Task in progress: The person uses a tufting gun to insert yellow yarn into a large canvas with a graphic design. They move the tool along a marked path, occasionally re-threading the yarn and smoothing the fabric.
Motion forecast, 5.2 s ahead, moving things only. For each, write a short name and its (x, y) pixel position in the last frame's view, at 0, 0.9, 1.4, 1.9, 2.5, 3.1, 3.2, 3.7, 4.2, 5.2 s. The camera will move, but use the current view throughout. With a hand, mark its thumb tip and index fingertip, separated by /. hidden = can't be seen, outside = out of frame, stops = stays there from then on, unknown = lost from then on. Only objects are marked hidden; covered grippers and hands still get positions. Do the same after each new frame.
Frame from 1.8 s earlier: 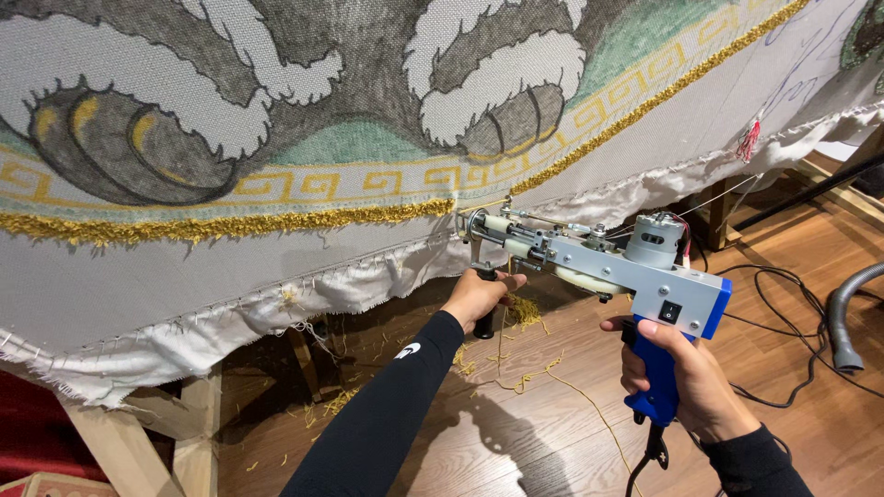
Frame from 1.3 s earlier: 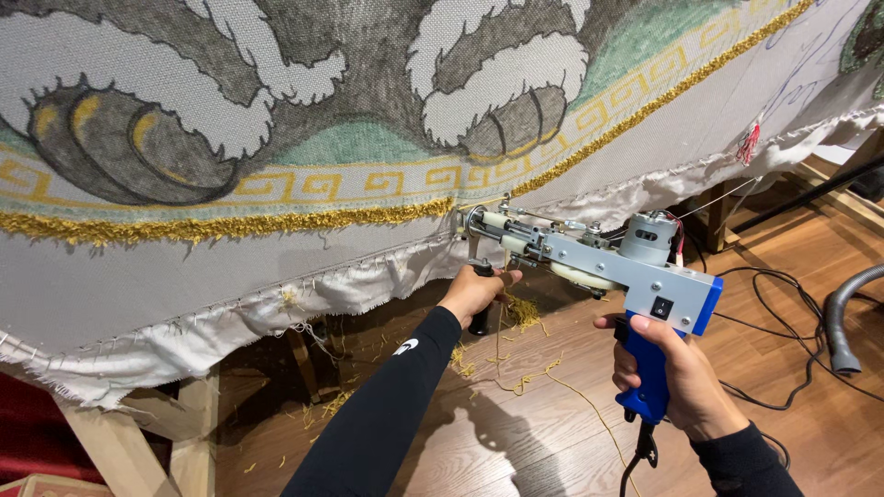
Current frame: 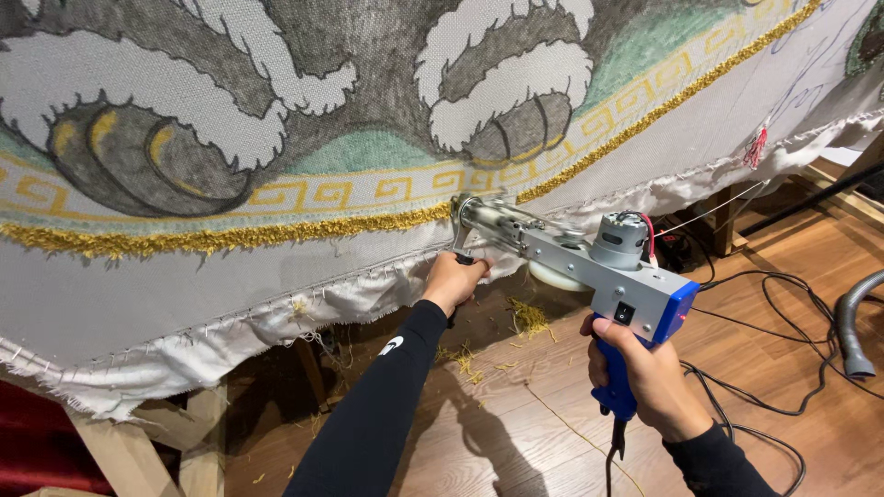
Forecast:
blue and silver tufting gun: (602, 275) (677, 279) (673, 279) (656, 276) (642, 269) (604, 272) (604, 272) (611, 271) (652, 272) (661, 277)
left hand: (487, 261)/(487, 273) (552, 264)/(554, 271) (535, 286)/(551, 281) (531, 289)/(537, 291) (524, 283)/(524, 289) (499, 268)/(494, 272) (498, 266)/(493, 272) (500, 259)/(492, 267) (537, 264)/(535, 258) (542, 286)/(549, 290)
right hand: (599, 324)/(589, 334) (707, 333)/(656, 331) (700, 330)/(648, 332) (684, 323)/(635, 330) (667, 313)/(619, 323) (610, 319)/(596, 329) (609, 319)/(596, 331) (613, 319)/(598, 329) (678, 326)/(637, 325) (702, 320)/(642, 327)

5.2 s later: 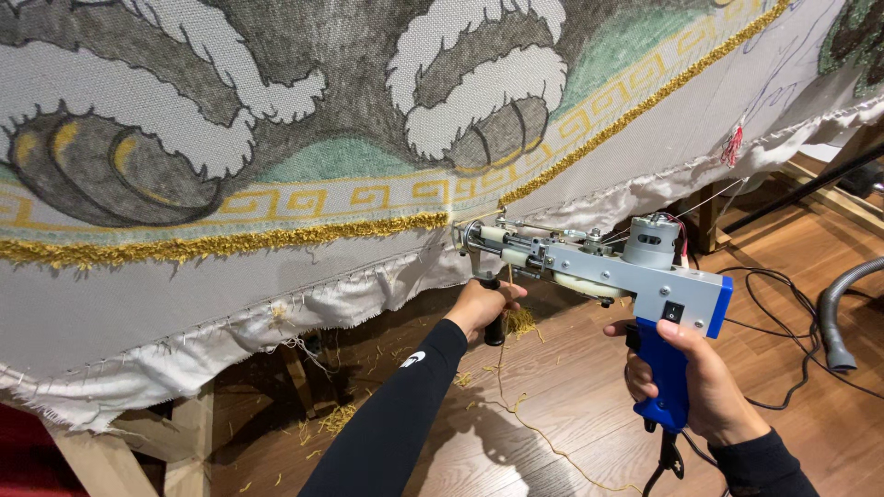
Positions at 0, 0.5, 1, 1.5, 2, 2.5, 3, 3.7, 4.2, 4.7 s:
blue and silver tufting gun: (628, 279) (627, 277) (607, 270) (578, 276) (583, 273) (592, 271) (655, 265) (660, 270) (639, 275) (630, 275)
left hand: (516, 290)/(523, 294) (518, 287)/(513, 296) (508, 274)/(503, 285) (478, 271)/(477, 279) (474, 267)/(470, 275) (480, 262)/(481, 263) (531, 263)/(531, 253) (527, 264)/(527, 261) (520, 286)/(522, 290) (521, 283)/(512, 292)
right hand: (664, 323)/(609, 330) (661, 318)/(605, 328) (633, 314)/(587, 324) (584, 323)/(568, 329) (588, 318)/(569, 332) (602, 319)/(571, 323) (696, 319)/(635, 323) (704, 322)/(638, 325) (678, 324)/(623, 332) (664, 322)/(612, 332)

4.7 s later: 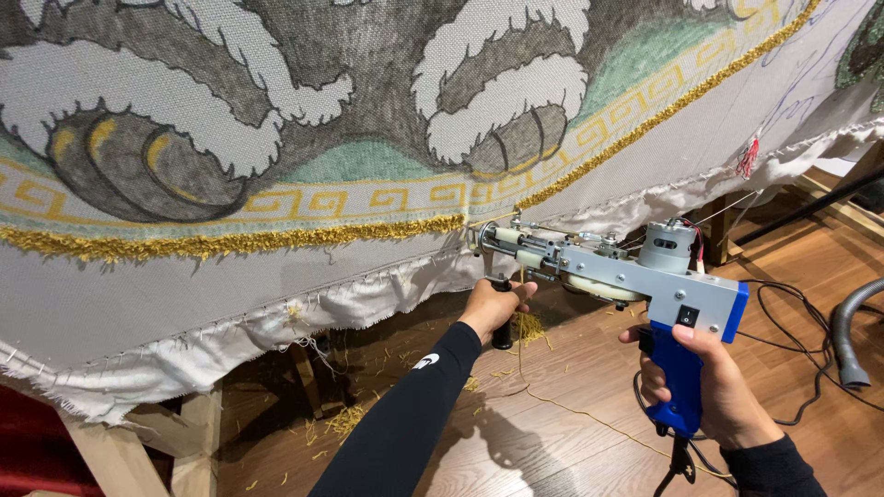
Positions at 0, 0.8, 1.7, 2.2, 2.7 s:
blue and silver tufting gun: (644, 282) (618, 277) (596, 279) (604, 278) (669, 279)
left hand: (534, 287)/(524, 296) (518, 276)/(507, 288) (496, 266)/(489, 275) (504, 262)/(497, 268) (554, 277)/(546, 267)
right hand: (678, 328)/(625, 337) (642, 321)/(598, 332) (605, 326)/(582, 338) (617, 329)/(584, 329) (713, 337)/(657, 336)

